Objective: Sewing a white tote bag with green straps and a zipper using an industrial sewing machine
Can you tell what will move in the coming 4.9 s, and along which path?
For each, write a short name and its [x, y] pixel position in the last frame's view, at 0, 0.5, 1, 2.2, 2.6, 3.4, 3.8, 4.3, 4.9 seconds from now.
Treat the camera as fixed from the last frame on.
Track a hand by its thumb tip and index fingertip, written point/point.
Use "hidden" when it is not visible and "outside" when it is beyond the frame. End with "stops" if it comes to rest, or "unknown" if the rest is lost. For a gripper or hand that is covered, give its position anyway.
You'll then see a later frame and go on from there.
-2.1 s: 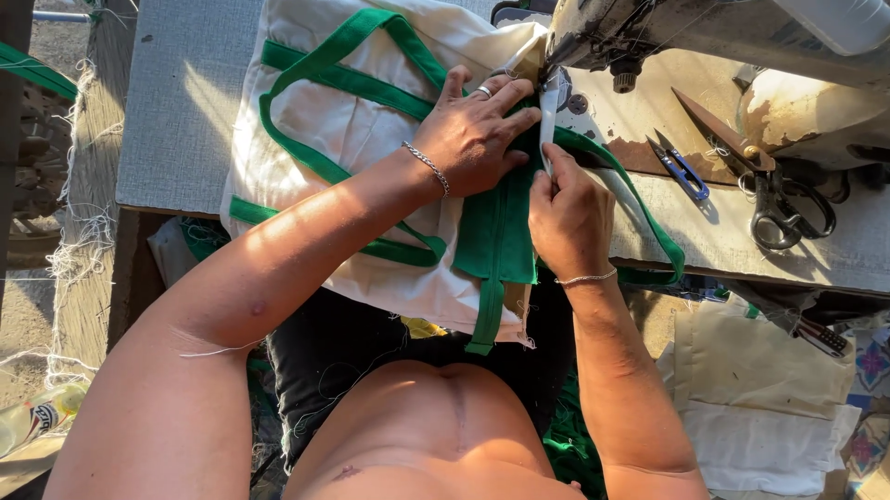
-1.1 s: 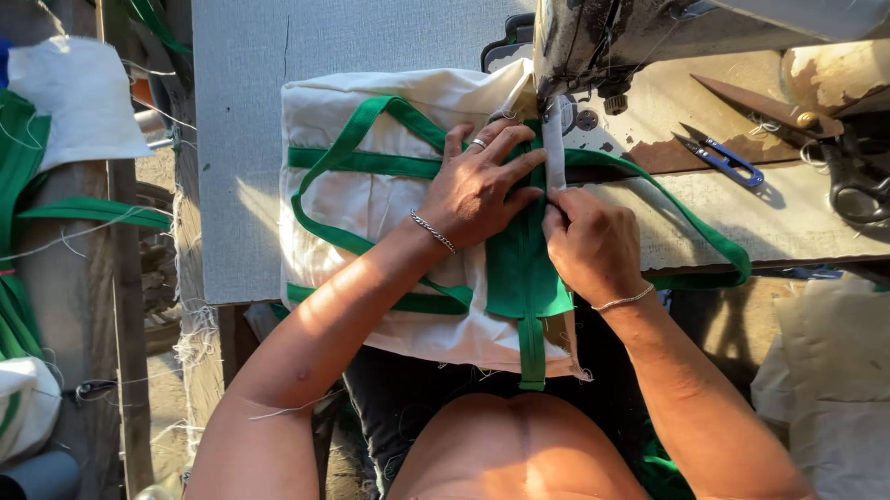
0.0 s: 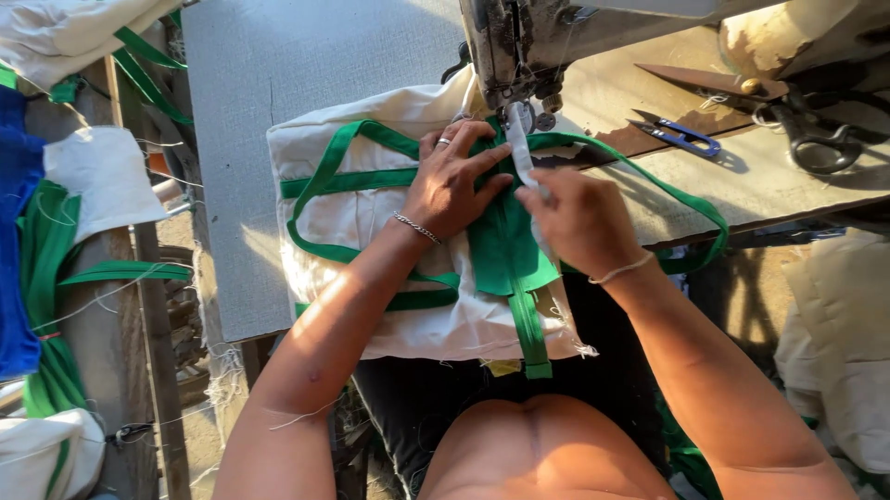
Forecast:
white tote bag with green straps: [420, 225] [415, 226] [420, 231] [401, 240] [401, 234] [405, 240] [403, 238] [400, 237] [395, 249]
left hand: [509, 178]/[512, 148] [507, 175]/[513, 146] [510, 178]/[516, 152] [559, 347]/[528, 323] [521, 342]/[508, 317] [563, 385]/[546, 378] [537, 367]/[537, 308] [531, 342]/[534, 336] [548, 367]/[561, 412]

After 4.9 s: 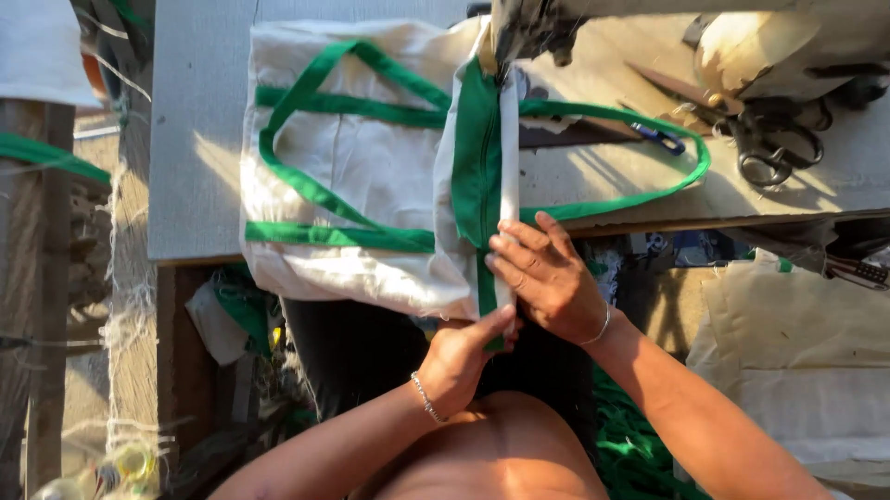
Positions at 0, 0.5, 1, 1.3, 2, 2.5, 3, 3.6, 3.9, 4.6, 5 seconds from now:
left hand: [516, 311]/[521, 357] [472, 314]/[446, 256] [492, 324]/[479, 309] [489, 324]/[470, 310] [486, 328]/[470, 332] [474, 274]/[498, 228] [495, 226]/[497, 225] [475, 234]/[486, 225] [501, 243]/[513, 219] [482, 241]/[500, 228] [485, 274]/[506, 243]
right hand: [504, 274]/[486, 261] [502, 276]/[514, 286] [500, 290]/[494, 278] [499, 284]/[498, 287] [496, 305]/[474, 288] [498, 310]/[484, 306] [508, 311]/[488, 301] [500, 312]/[481, 304] [511, 314]/[496, 301] [504, 316]/[487, 303] [507, 312]/[495, 301]

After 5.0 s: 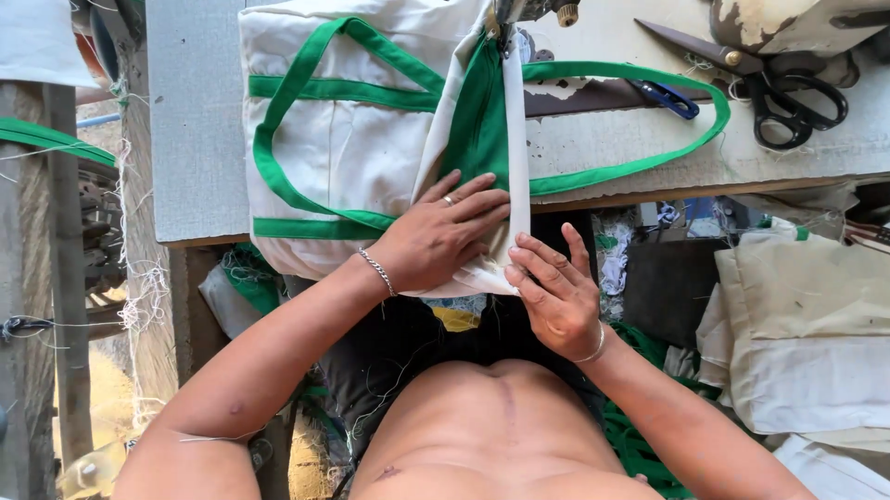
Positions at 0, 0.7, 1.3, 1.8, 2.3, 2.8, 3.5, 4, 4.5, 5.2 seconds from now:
white tote bag with green straps: [387, 150] [387, 144] [383, 139] [390, 139] [386, 136] [397, 137] [391, 138] [396, 135] [395, 130] [402, 131]
left hand: [490, 245]/[511, 213] [506, 256]/[509, 236] [486, 245]/[503, 234] [483, 243]/[509, 228] [503, 298]/[512, 215] [501, 287]/[514, 211] [508, 171]/[493, 85] [514, 233]/[518, 193] [503, 228]/[505, 207] [495, 232]/[517, 201]
right hand: [512, 281]/[500, 271] [518, 277]/[508, 272] [503, 283]/[497, 278] [510, 276]/[506, 271] [507, 275]/[509, 276] [518, 277]/[513, 274] [525, 277]/[516, 274] [522, 277]/[513, 272] [521, 272]/[507, 268] [534, 278]/[520, 274]

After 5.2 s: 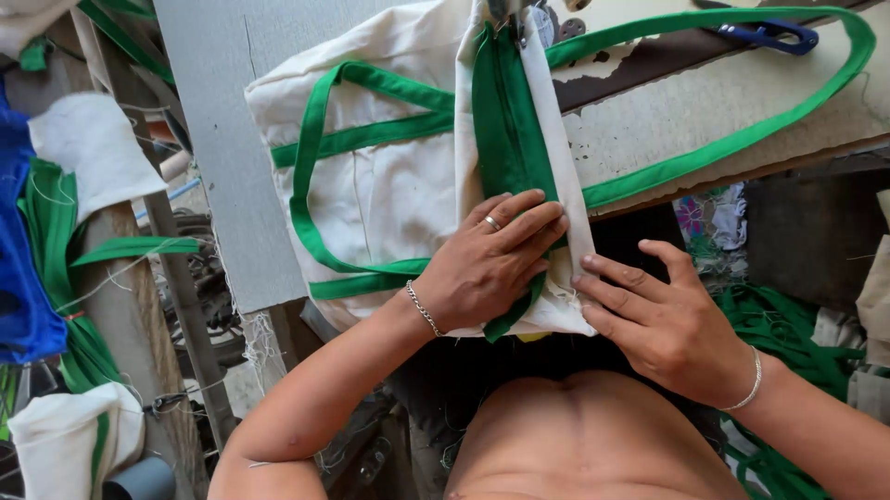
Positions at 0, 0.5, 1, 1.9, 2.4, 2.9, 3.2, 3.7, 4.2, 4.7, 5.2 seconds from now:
white tote bag with green straps: [420, 174] [421, 163] [417, 159] [396, 158] [394, 149] [392, 158] [398, 154] [402, 136] [392, 49] [385, 33] [367, 18]
left hand: [547, 259]/[567, 220] [542, 251]/[562, 210] [569, 281]/[558, 198] [534, 261]/[559, 232] [528, 256]/[550, 236] [527, 246]/[541, 227] [528, 246]/[543, 227] [532, 227]/[546, 211] [525, 143]/[534, 130] [507, 162]/[535, 116] [517, 137]/[533, 97]
right hand: [600, 316]/[582, 309] [606, 301]/[584, 300] [609, 280]/[582, 276] [563, 285]/[566, 284] [557, 280]/[556, 278] [561, 283]/[563, 282] [565, 280]/[564, 278] [587, 272]/[571, 262] [553, 179]/[545, 164] [546, 152]/[544, 153] [543, 127]/[537, 130]

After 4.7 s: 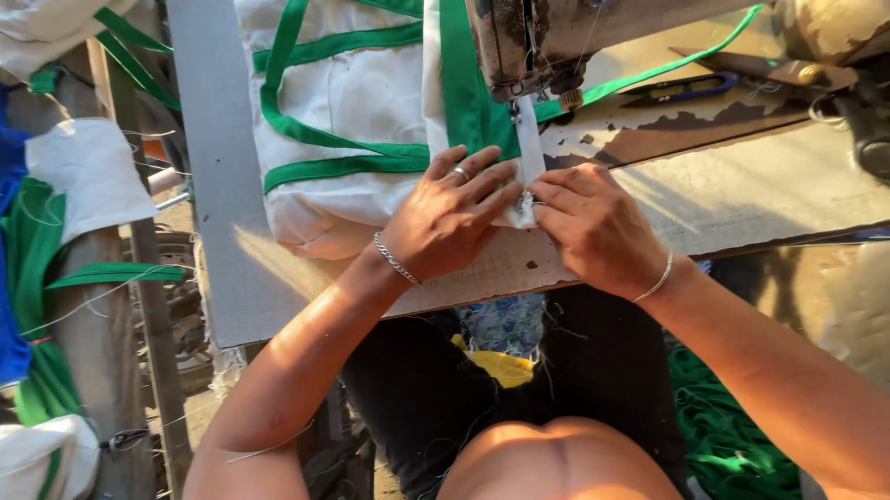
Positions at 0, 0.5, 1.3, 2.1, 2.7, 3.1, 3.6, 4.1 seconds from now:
white tote bag with green straps: [392, 100] [377, 84] [376, 85] [368, 245] [351, 234] stops
left hand: [496, 221]/[523, 184] [506, 199]/[522, 167] [368, 51]/[373, 37] [467, 291]/[436, 202] [515, 223]/[513, 216] [492, 153]/[466, 167] [505, 245]/[509, 243] [526, 238]/[514, 226]
right hand: [532, 217]/[530, 217] [531, 194]/[524, 195] [523, 172]/[529, 168] [535, 322]/[521, 309] [540, 319]/[517, 300] [534, 322]/[521, 302] [529, 231]/[541, 208] [532, 249]/[544, 211]

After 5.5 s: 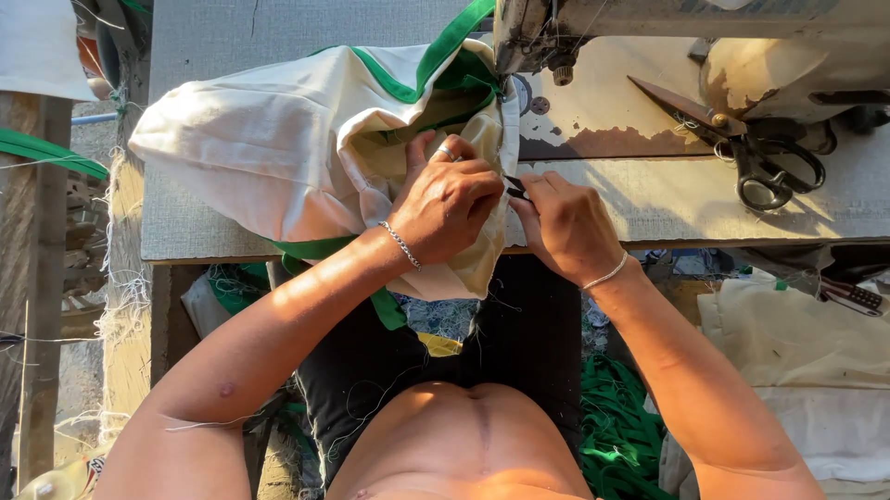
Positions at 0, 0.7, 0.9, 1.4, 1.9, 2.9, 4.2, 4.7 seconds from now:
blue thread snips: [523, 192] [565, 195] [569, 210] [521, 248] [576, 180] [533, 188] [643, 152] [643, 152]
left hand: [495, 189]/[500, 183] [497, 292]/[465, 272] [501, 243]/[485, 237] [489, 241]/[481, 248] [504, 171]/[510, 167] [508, 235]/[500, 236] [487, 227]/[495, 198] [506, 210]/[491, 209]
right hand: [513, 196]/[516, 188] [545, 194]/[557, 175] [543, 212]/[553, 187] [510, 260]/[512, 238] [540, 186]/[563, 173] [524, 198]/[526, 175] [501, 263]/[509, 226] [487, 262]/[496, 227]

